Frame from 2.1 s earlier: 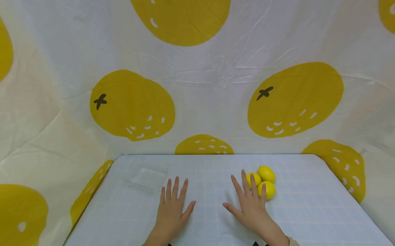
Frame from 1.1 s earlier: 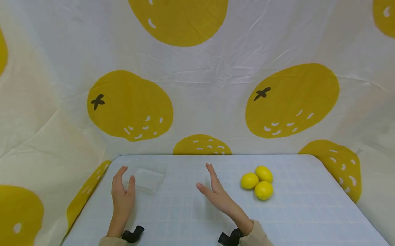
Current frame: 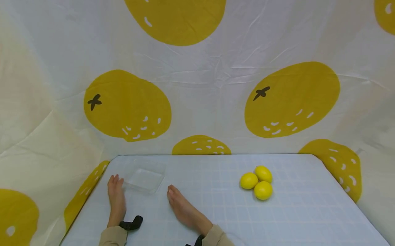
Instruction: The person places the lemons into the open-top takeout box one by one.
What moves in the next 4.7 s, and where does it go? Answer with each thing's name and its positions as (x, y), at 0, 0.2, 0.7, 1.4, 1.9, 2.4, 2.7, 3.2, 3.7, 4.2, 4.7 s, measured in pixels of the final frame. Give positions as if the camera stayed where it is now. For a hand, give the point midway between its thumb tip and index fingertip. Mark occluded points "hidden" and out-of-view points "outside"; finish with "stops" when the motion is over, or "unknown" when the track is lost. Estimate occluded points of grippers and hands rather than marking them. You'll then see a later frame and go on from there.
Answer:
clear plastic takeout box: (144, 178) (145, 178) (148, 179) (158, 183) (165, 184) (168, 183) (170, 184) (177, 186) (188, 189) (193, 195) (202, 199)
left hand: (112, 179) (116, 178) (121, 177) (133, 177) (140, 178) (144, 177) (146, 178) (155, 178) (166, 177) (176, 176) (187, 177)
right hand: (169, 191) (168, 192) (168, 193) (174, 197) (180, 201) (181, 198) unknown

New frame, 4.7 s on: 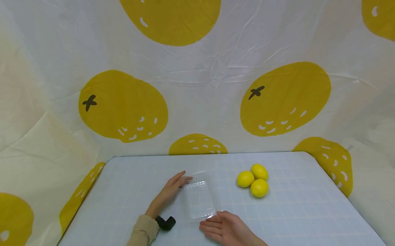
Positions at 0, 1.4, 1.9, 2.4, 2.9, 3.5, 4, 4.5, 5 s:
left hand: (184, 176) (190, 178) (189, 178) (185, 175) (184, 181) (190, 199) (187, 199) stops

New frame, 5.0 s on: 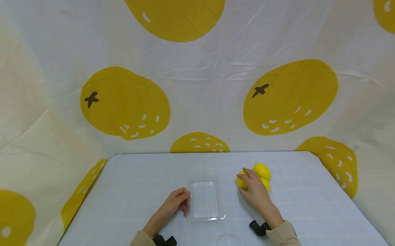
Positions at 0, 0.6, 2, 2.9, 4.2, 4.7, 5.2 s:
yellow lemon: (244, 180) (242, 181) (226, 170) (200, 184) (201, 190) (203, 191) (205, 190)
right hand: (239, 184) (236, 186) (223, 170) (196, 187) (199, 189) (200, 189) (207, 178)

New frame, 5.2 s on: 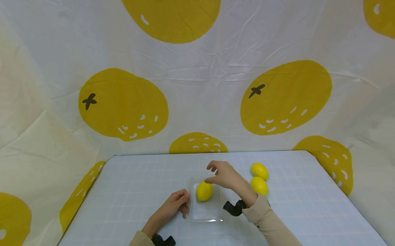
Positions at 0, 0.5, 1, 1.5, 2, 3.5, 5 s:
yellow lemon: (259, 187) (259, 187) (259, 187) (258, 187) (251, 192) (228, 178) (212, 198)
right hand: (206, 178) (234, 164) (257, 176) (258, 188) (248, 195) (224, 181) (208, 203)

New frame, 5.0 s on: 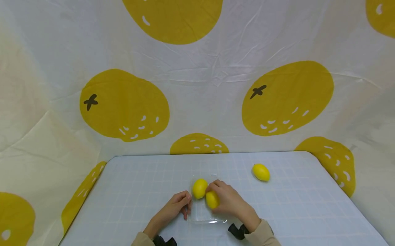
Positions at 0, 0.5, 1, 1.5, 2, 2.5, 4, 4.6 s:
yellow lemon: (261, 172) (261, 172) (261, 172) (261, 172) (261, 172) (260, 172) (257, 177) (247, 170)
right hand: (209, 204) (209, 206) (211, 199) (234, 172) (260, 163) (258, 169) (255, 179) (243, 174)

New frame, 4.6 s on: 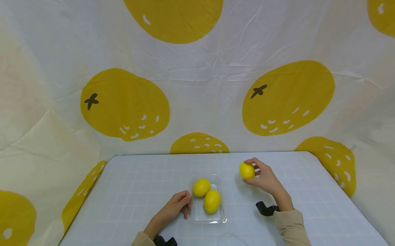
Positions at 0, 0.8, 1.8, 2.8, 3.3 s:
yellow lemon: (248, 170) (213, 187) (200, 208) (202, 210) (203, 210)
right hand: (243, 174) (208, 193) (194, 214) stops

